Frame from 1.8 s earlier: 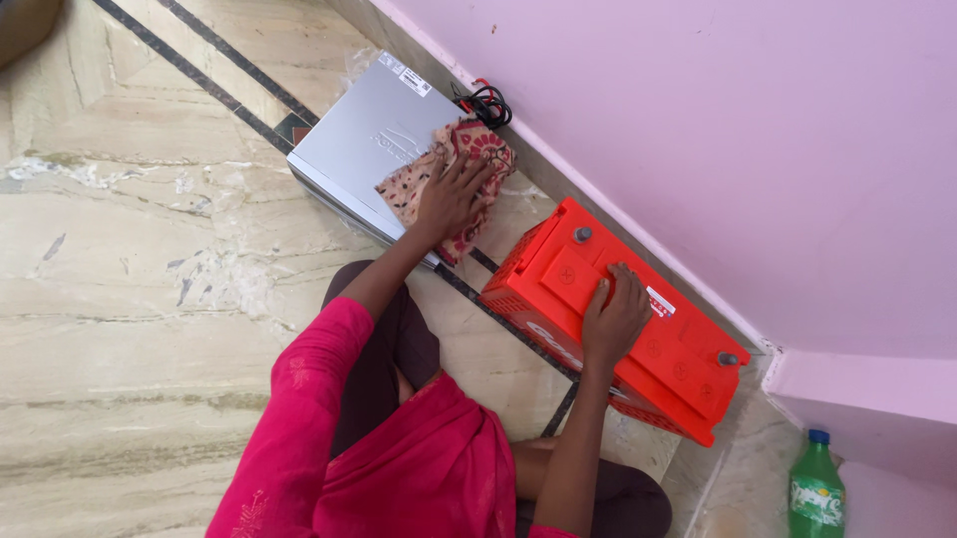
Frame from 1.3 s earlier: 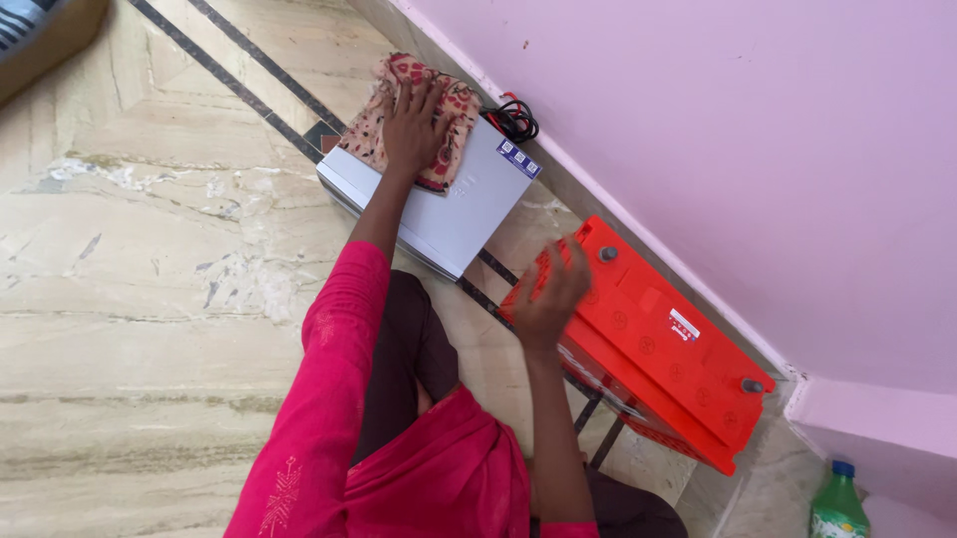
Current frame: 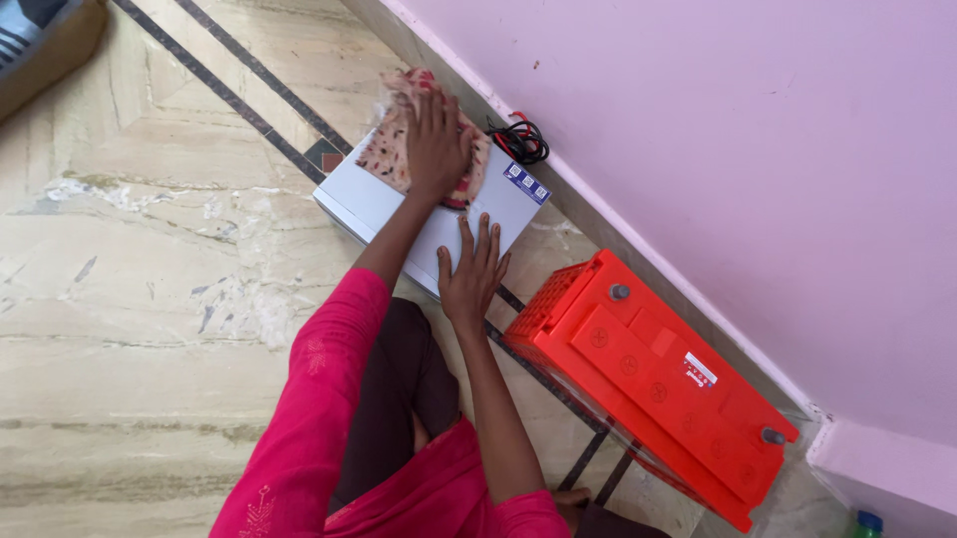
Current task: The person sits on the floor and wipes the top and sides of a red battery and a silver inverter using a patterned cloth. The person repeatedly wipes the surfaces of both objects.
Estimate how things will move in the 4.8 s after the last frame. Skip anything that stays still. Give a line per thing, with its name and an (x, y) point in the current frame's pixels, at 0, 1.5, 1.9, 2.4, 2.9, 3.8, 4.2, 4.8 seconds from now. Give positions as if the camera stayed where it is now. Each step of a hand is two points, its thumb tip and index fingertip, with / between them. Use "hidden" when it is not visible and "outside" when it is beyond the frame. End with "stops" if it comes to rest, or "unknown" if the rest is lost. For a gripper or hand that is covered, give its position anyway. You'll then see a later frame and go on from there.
patterned beige and red cloth: (422, 142) (518, 207) (525, 214) (475, 287) (514, 221) (511, 186) (515, 202) (506, 211)
left hand: (470, 128)/(449, 93) (437, 203)/(441, 190) (440, 199)/(445, 191) (440, 199)/(447, 193) (439, 195)/(446, 186) (581, 254)/(627, 253) (484, 170)/(470, 134) (454, 230)/(443, 200)
right hand: (442, 248)/(465, 219) (494, 182)/(547, 172) (539, 205)/(565, 203) (487, 268)/(486, 262) (517, 204)/(554, 201) (507, 183)/(539, 165) (452, 230)/(489, 211) (472, 230)/(494, 204)

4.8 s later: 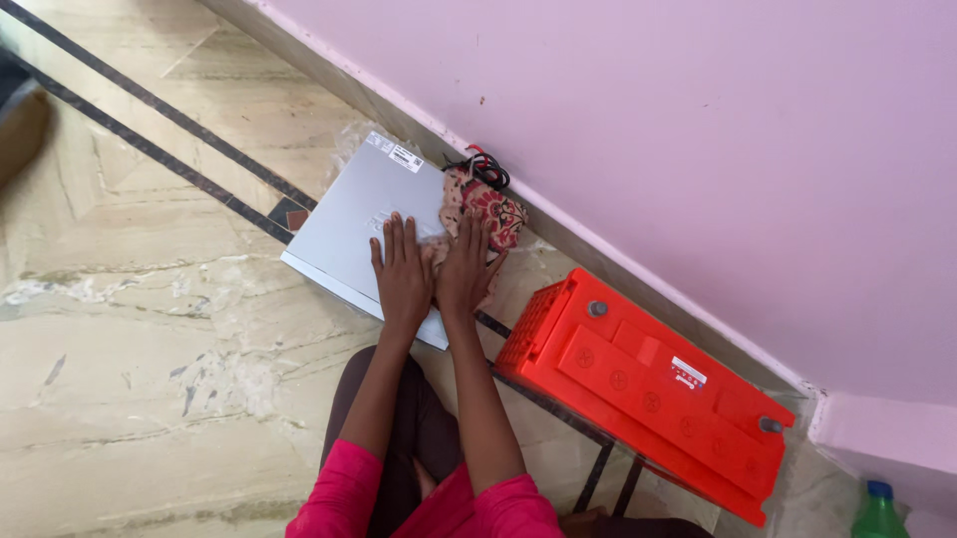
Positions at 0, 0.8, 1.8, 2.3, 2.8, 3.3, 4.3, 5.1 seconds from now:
patterned beige and red cloth: (478, 218) (581, 366) (571, 303) (546, 296) (491, 315) (491, 335) (504, 298) (506, 306)
left hand: (429, 248)/(412, 219) (392, 270)/(392, 252) (410, 280)/(409, 257) (529, 321)/(514, 293) (455, 308)/(455, 304) (471, 323)/(486, 303) (496, 315)/(500, 289) (509, 305)/(517, 283)
right hand: (448, 244)/(465, 213) (548, 345)/(570, 309) (512, 289)/(525, 299) (566, 352)/(568, 320) (667, 377)/(682, 355) stops

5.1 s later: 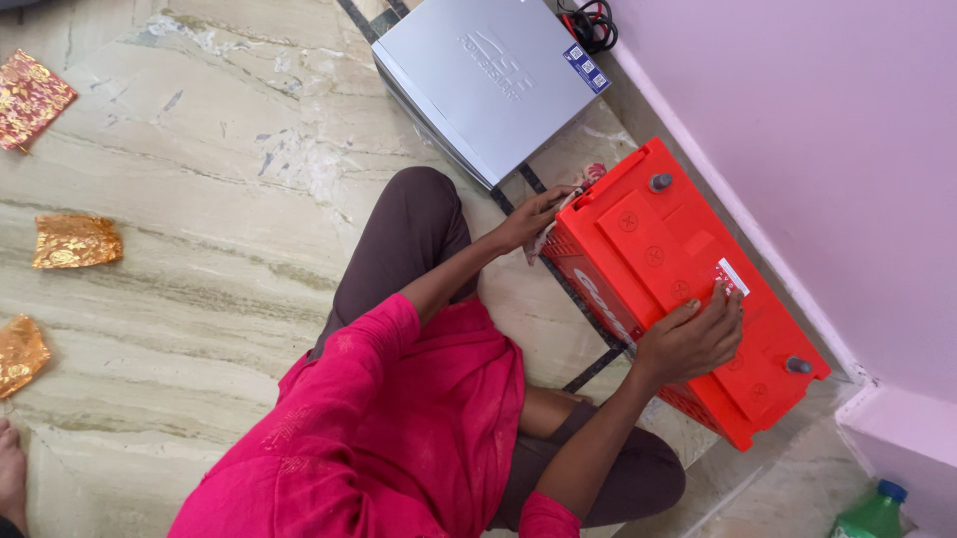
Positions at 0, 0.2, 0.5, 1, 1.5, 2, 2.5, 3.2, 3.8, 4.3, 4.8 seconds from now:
patterned beige and red cloth: (562, 206) (559, 212) (553, 217) (608, 155) (581, 173) (603, 158) (604, 156) (590, 161) (583, 166) (593, 154) (571, 173)
left hand: (565, 204)/(580, 188) (559, 209)/(573, 193) (555, 206)/(562, 195) (613, 156)/(631, 173) (603, 150)/(607, 168) (597, 174)/(589, 160) (611, 175)/(589, 161) (593, 172)/(585, 174) (593, 188)/(590, 177) (579, 172)/(595, 165) (555, 187)/(568, 188)
right hand: (702, 300)/(721, 285) (702, 301)/(721, 285) (702, 302)/(721, 286) (701, 304)/(721, 287) (691, 298)/(717, 284) (690, 303)/(716, 288) (692, 301)/(719, 286) (645, 179)/(652, 154) (651, 153)/(650, 127) (659, 147)/(646, 131) (651, 150)/(638, 133)

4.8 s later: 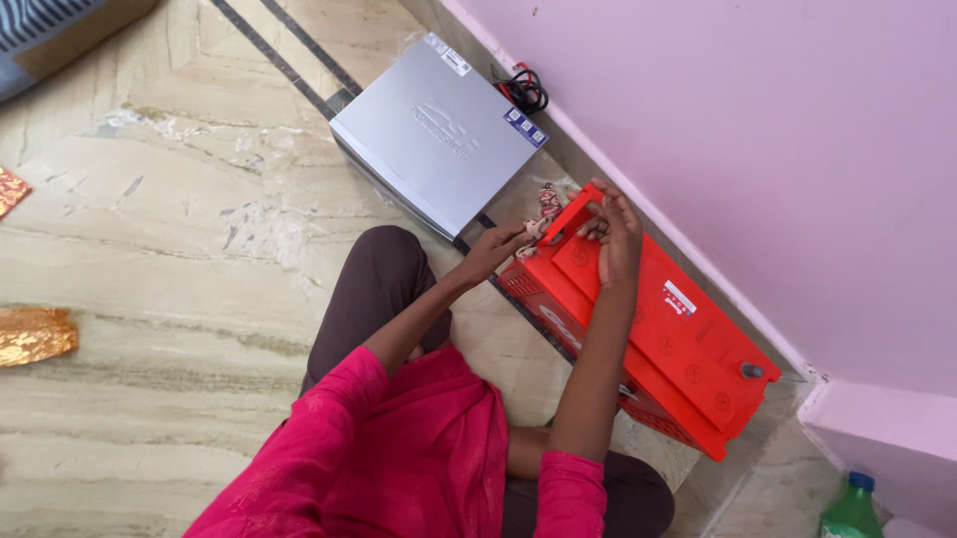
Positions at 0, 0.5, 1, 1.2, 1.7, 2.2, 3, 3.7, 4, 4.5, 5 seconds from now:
patterned beige and red cloth: (538, 221) (518, 237) (530, 231) (541, 214) (509, 243) (539, 357) (762, 392) (661, 271) (669, 263) (656, 277) (647, 268)
left hand: (526, 235)/(538, 234) (518, 246)/(523, 235) (536, 243)/(543, 229) (550, 229)/(562, 218) (491, 285)/(515, 255) (540, 348)/(561, 334) (427, 253)/(401, 220) (627, 240)/(623, 222) (623, 235)/(620, 214) (616, 230)/(618, 213) (605, 221)/(611, 208)
right hand: (608, 196)/(594, 182) (604, 204)/(600, 190) (561, 212)/(564, 213) (563, 210)/(566, 212) (560, 211)/(559, 209) (574, 323)/(579, 312) (744, 381)/(761, 390) (613, 251)/(634, 232) (616, 244)/(628, 219) (601, 275)/(622, 253) (588, 256)/(604, 235)

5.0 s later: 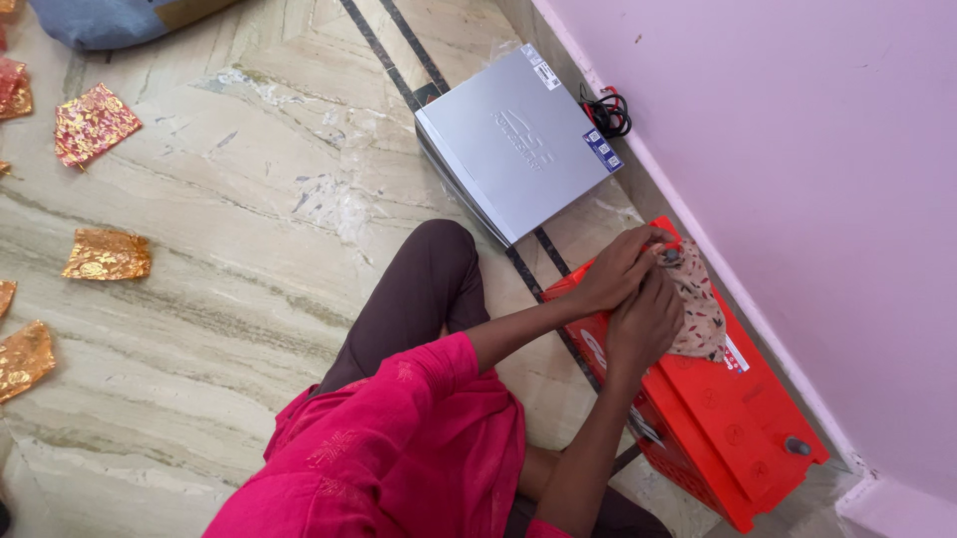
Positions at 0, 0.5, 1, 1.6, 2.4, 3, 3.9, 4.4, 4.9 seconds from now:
patterned beige and red cloth: (691, 303) (752, 426) (759, 437) (685, 312) (764, 442) (699, 341) (756, 476) (764, 481) (786, 495)
left hand: (656, 248)/(665, 238) (653, 251)/(661, 237) (653, 251)/(662, 243) (652, 243)/(659, 233) (661, 246)/(668, 242) (650, 243)/(655, 226) (644, 254)/(662, 230) (646, 258)/(662, 241) (642, 262)/(657, 245)
right hand: (632, 280)/(652, 263) (721, 393)/(740, 381) (725, 397)/(746, 395) (639, 285)/(661, 269) (742, 420)/(775, 429) (691, 336)/(703, 311) (781, 464)/(791, 456) (768, 480)/(772, 468) (773, 487)/(775, 486)

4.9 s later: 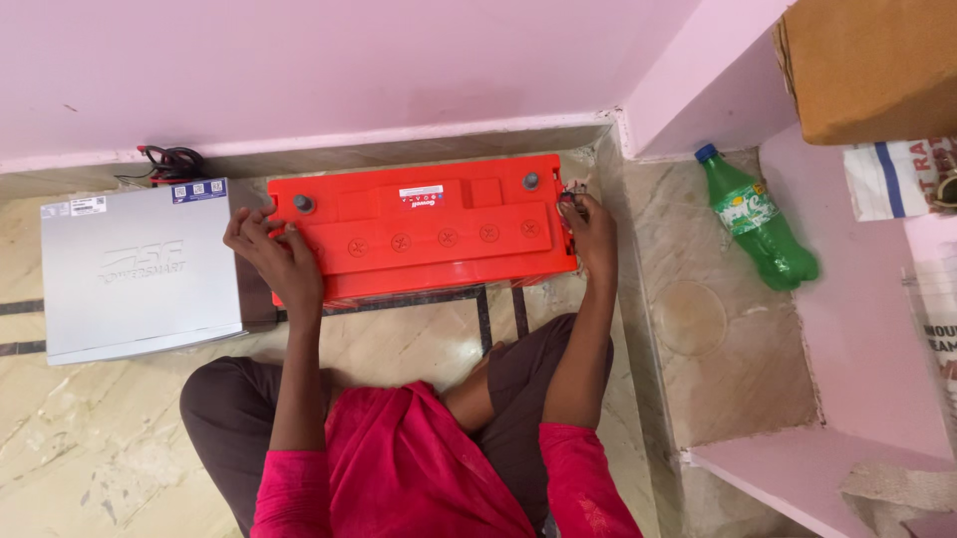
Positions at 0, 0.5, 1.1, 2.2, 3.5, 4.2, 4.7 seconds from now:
patterned beige and red cloth: (574, 200) (574, 210) (565, 221) (335, 285) (347, 230) (490, 208) (379, 268)
left hand: (287, 230)/(270, 211) (286, 228)/(272, 207) (283, 232)/(269, 210) (260, 230)/(263, 221) (261, 234)/(265, 225) (265, 233)/(264, 224) (267, 229)/(266, 220)
right hand: (564, 208)/(566, 203) (567, 214)/(564, 213) (559, 203)/(557, 190) (313, 322)/(319, 307) (329, 256)/(322, 232) (491, 234)/(508, 215) (373, 301)/(368, 286)

